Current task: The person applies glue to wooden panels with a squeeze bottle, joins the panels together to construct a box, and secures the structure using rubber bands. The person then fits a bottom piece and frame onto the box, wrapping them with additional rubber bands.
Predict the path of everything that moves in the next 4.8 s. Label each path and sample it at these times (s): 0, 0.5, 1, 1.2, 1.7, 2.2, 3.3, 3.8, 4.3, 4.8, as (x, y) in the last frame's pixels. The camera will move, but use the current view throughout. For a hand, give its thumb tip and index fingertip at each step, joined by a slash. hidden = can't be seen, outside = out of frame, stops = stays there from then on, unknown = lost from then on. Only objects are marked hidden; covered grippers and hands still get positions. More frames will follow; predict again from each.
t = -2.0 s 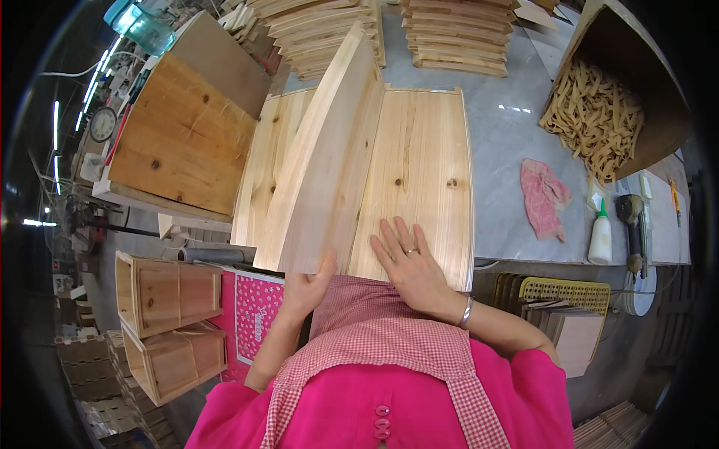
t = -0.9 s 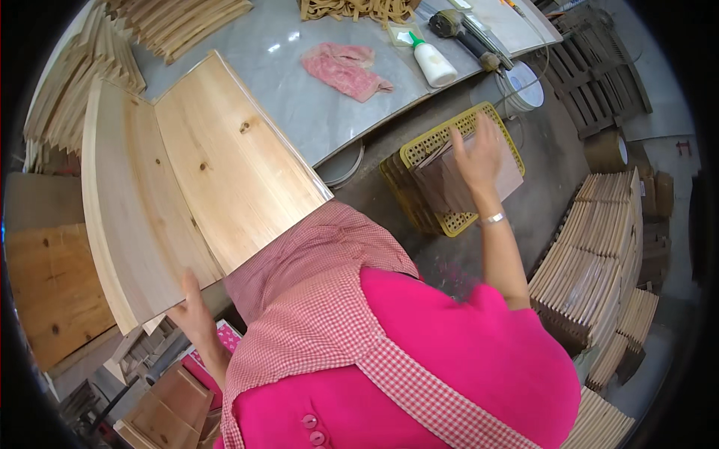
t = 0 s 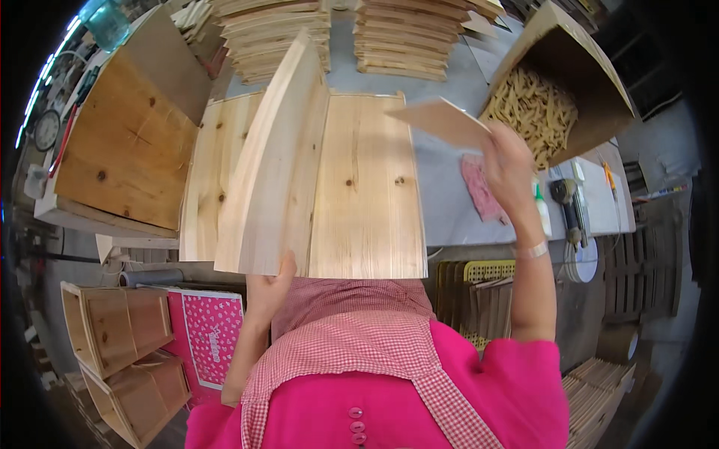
tapered wooden side panel: (275, 163) (281, 164) (281, 166) (280, 165) (280, 166) (292, 162) (298, 157) (288, 164) (295, 170) (306, 169)
square plywood bottom piece: (444, 121) (369, 68) (372, 62) (372, 60) (366, 66) (364, 62) (377, 65) (377, 62) (372, 64) (366, 62)
tapered wooden side panel: hidden hidden hidden hidden hidden outside outside (513, 153) (464, 167) (449, 163)
left hand: (290, 256)/(284, 240) (292, 261)/(284, 250) (293, 265)/(287, 258) (293, 265)/(286, 257) (294, 266)/(285, 255) (304, 268)/(294, 255) (243, 172)/(221, 137) (333, 26)/(326, 16) (339, 39)/(336, 41) (331, 45)/(326, 43)
right hand: (491, 141)/(488, 133) (396, 63)/(396, 63) (386, 51)/(390, 45) (382, 52)/(386, 43) (375, 56)/(379, 49) (374, 53)/(379, 51) (464, 5)/(465, 5) (506, 250)/(520, 235) (463, 251)/(472, 238) (448, 258)/(458, 239)

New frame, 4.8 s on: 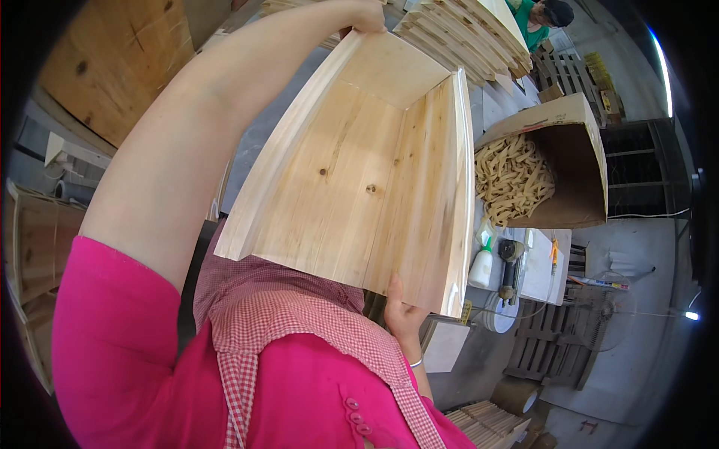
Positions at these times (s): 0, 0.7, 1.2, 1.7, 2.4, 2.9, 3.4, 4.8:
tapered wooden side panel: (286, 140) (303, 148) (318, 143) (266, 195) (266, 195) (266, 195) (248, 253) (260, 252)
wide knotted wooden panel: (335, 185) (335, 184) (343, 194) (301, 427) stops
tapered wooden side panel: (427, 196) (433, 193) (450, 192) (452, 181) (398, 292) stops
framed wooden panel: (241, 94) (241, 94) (241, 94) (182, 114) (483, 154) (425, 174) (381, 188) (425, 221)
left hand: (373, 39)/(369, 35) (394, 43)/(383, 43) (163, 181)/(170, 181) (204, 127)/(206, 112) (416, 226)/(440, 197) (308, 266)/(300, 189) (265, 238)/(275, 175) (250, 230)/(265, 176)
right hand: (395, 280)/(410, 267) (391, 285)/(406, 272) (447, 294)/(450, 278) (493, 278)/(498, 257) (477, 267)/(489, 245) (441, 263)/(445, 248) (413, 256)/(414, 245) (426, 302)/(472, 272)

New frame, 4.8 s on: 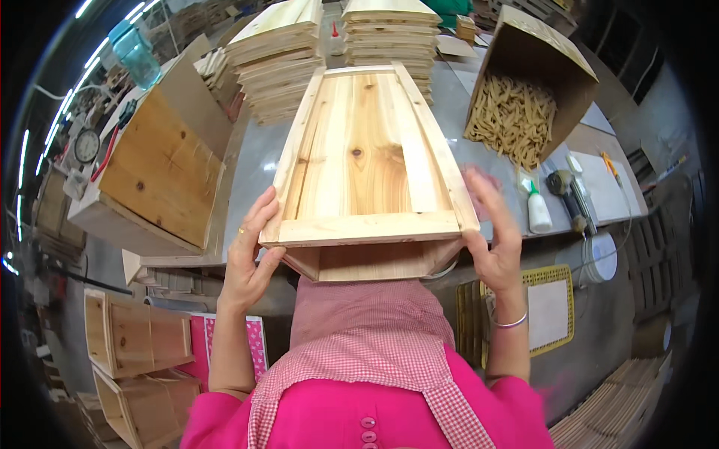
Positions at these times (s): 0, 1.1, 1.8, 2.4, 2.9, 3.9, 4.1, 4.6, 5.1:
wide knotted wooden panel: (371, 264) hidden hidden (378, 282) (378, 266) (379, 263) (377, 267) (371, 269) (370, 265)
tapered wooden side panel: (442, 256) hidden hidden hidden (455, 247) (455, 243) (447, 255) stops
framed wooden panel: (362, 157) (361, 170) (356, 177) (364, 168) (373, 158) (363, 158) (371, 163) (358, 161) (354, 151)
tan rubber band: hidden hidden hidden (507, 115) (410, 99) (340, 135) (493, 151) hidden hidden
left hand: (282, 245)/(274, 203) (304, 125)/(301, 107) (304, 127)/(300, 95) (306, 128)/(307, 95) (316, 118)/(313, 87) (314, 118)/(313, 85) (310, 118)/(309, 86) (307, 123)/(304, 92) (393, 249)/(419, 187)
right hand: (446, 235)/(465, 184) (439, 132)/(431, 117) (494, 117)/(498, 118) (518, 102)/(520, 104) (473, 71)/(460, 49) (421, 77)/(400, 59) (502, 151)/(506, 138) (482, 186)/(488, 188) (411, 269)/(385, 252)

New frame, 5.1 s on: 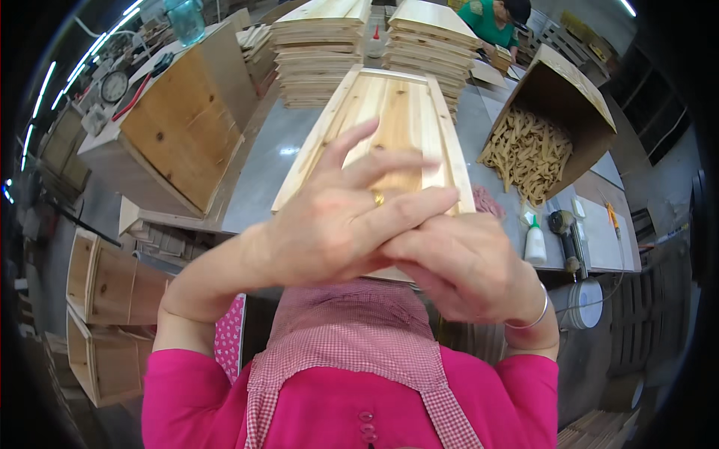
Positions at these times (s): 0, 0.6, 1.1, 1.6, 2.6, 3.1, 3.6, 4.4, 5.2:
tapered wooden side panel: (296, 242) (302, 235) (302, 235) (296, 239) (297, 229) (298, 186) (300, 152) (315, 155) hidden
framed wooden panel: (388, 129) (388, 129) (388, 129) (378, 165) (373, 144) (345, 134) (350, 134) (374, 144) (384, 165)
tan rubber band: hidden (346, 191) (373, 193) (374, 199) (372, 128) (341, 138) (342, 89) (362, 115) (390, 136)
left hand: (403, 239)/(441, 185) (253, 221)/(230, 218) (276, 270)/(284, 255) (295, 259)/(298, 237) (460, 245)/(474, 229) (341, 238)/(334, 192) (311, 231)/(300, 183) (313, 253)/(310, 201) (261, 228)/(260, 191)
right hand: (416, 261)/(399, 238) (521, 220)/(522, 236) (461, 274)/(467, 279) (440, 236)/(447, 218) (458, 110)/(461, 112) (477, 140)/(478, 134) (374, 88)/(381, 82) (396, 64)/(389, 59) (495, 190)/(501, 190)

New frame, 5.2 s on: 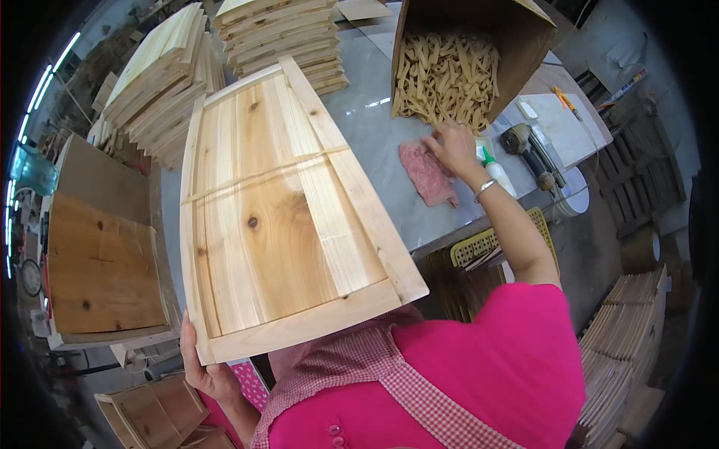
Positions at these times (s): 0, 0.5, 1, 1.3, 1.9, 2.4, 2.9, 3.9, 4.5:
wide knotted wooden panel: hidden hidden (331, 314) (331, 315) hidden hidden hidden (292, 364) (292, 364)
framed wooden panel: (281, 213) (278, 209) (279, 211) (279, 210) hidden hidden (281, 206) (253, 306) (253, 306)
tan rubber band: (270, 174) (265, 175) (264, 174) (263, 173) hidden hidden (266, 171) (254, 183) (254, 183)
tan rubber band: hidden hidden hidden hidden hidden hidden (462, 41) (299, 250) (314, 173)
left hand: (208, 363)/(186, 321) (210, 359)/(186, 317) (217, 348)/(192, 308) (215, 352)/(188, 309) unknown
right hand: (429, 141)/(436, 137) (453, 49)/(457, 54) (442, 30)/(442, 32) (431, 39)/(433, 39) (432, 49)/(429, 47) (395, 118)/(409, 111) (450, 35)/(452, 28) (473, 265)/(491, 272) (416, 259)/(418, 256)

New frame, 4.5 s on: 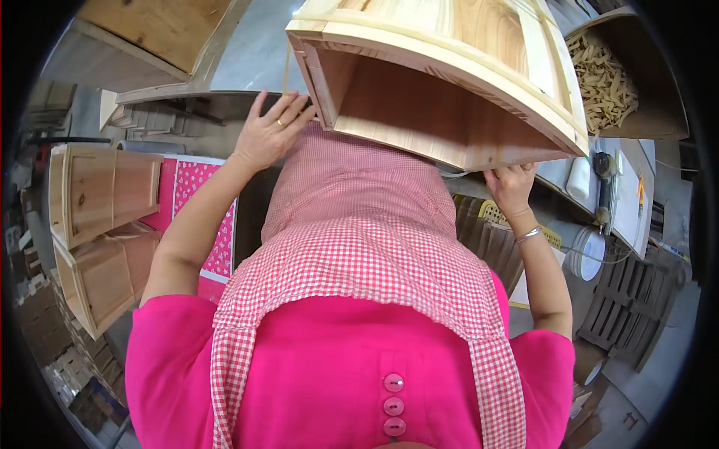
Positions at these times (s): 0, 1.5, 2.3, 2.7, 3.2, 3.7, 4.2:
tapered wooden side panel: (324, 79) (328, 90) (305, 115) (304, 119) hidden hidden hidden
wide knotted wooden panel: (404, 112) (394, 125) (404, 142) (407, 143) hidden hidden hidden
tapered wooden side panel: (511, 137) (507, 140) (482, 168) hidden hidden hidden hidden
framed wooden panel: (449, 34) (467, 36) (426, 18) (424, 19) outside outside outside
tan rubber band: outside outside outside outside outside outside (470, 11)
tan rubber band: (438, 39) (466, 63) (418, 106) (411, 105) (412, 127) (421, 57) (422, 71)
pink rag: hidden (254, 9) (545, 117) stops
left hand: (293, 134)/(307, 116) (322, 69)/(318, 65) outside outside outside outside outside
right hand: (484, 168)/(488, 166) outside (552, 59)/(548, 64) outside outside outside outside

